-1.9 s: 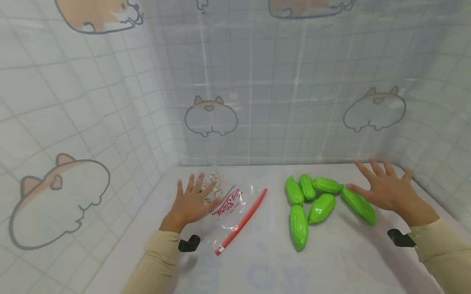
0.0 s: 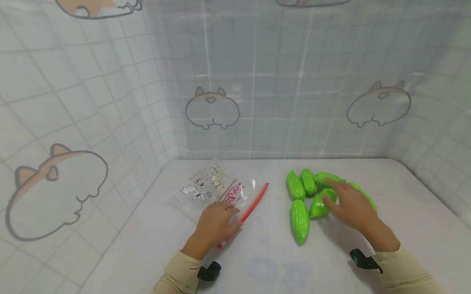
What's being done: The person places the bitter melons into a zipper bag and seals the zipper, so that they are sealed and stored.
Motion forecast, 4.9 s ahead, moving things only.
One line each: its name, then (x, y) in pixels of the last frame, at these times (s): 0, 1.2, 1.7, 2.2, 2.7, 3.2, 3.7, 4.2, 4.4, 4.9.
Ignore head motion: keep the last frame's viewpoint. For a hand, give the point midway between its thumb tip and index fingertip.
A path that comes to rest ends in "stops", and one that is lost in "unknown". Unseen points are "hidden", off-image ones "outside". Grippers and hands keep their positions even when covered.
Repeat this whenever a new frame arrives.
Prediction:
clear zipper bag with red seal: (224, 196) (224, 197) (227, 196) (231, 195) (236, 193) (238, 194) stops
right hand: (316, 191) (297, 201) (280, 206) (264, 213) (250, 219) (245, 223) (244, 222) (245, 218) stops

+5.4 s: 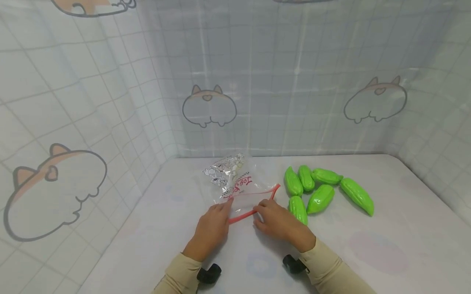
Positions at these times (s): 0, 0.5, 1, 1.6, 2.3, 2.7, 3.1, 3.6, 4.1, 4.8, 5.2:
right hand: (245, 220) (243, 221) (244, 221) (245, 220) (264, 211) (282, 205) (290, 209) (293, 212) (291, 212) (287, 215) (286, 215)

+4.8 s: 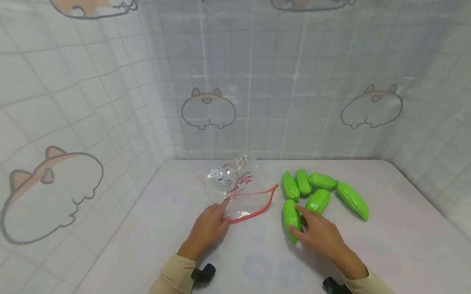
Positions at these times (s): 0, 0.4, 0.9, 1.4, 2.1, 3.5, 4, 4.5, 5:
green bitter melon: (291, 220) (292, 217) (291, 213) (291, 213) (287, 212) (291, 213) (292, 210) (287, 209) (279, 214)
right hand: (284, 219) (283, 218) (283, 218) (282, 219) (281, 216) (288, 210) (292, 207) (289, 208) (286, 209)

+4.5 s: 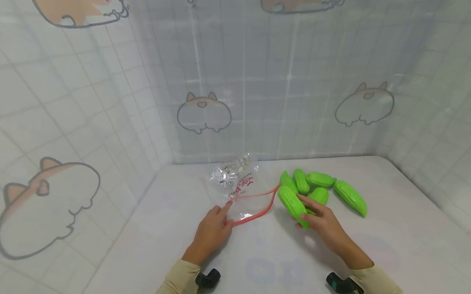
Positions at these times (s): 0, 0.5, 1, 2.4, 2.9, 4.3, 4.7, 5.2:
green bitter melon: (294, 206) (291, 206) (289, 203) (266, 214) (264, 213) (251, 212) (248, 213) (245, 212)
right hand: (291, 206) (288, 208) (287, 207) (260, 213) (257, 210) (246, 215) (243, 215) (238, 214)

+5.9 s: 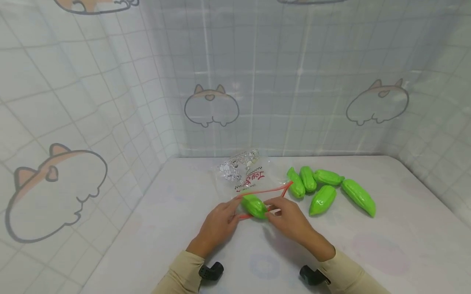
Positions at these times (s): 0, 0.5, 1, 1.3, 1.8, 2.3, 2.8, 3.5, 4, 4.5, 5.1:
green bitter melon: (255, 207) (255, 207) (255, 207) (253, 207) (252, 204) (248, 201) (248, 201) (248, 198) (246, 195) stops
right hand: (256, 211) (256, 223) (257, 227) (256, 227) (252, 225) (247, 224) (250, 229) (245, 227) (242, 221) (256, 217) (274, 213)

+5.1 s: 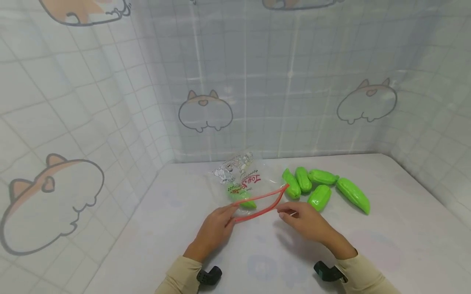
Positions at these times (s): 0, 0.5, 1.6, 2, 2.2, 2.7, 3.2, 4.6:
right hand: (270, 215) (290, 205) (323, 194) (319, 196) (319, 195) (314, 197) (309, 198) (308, 201)

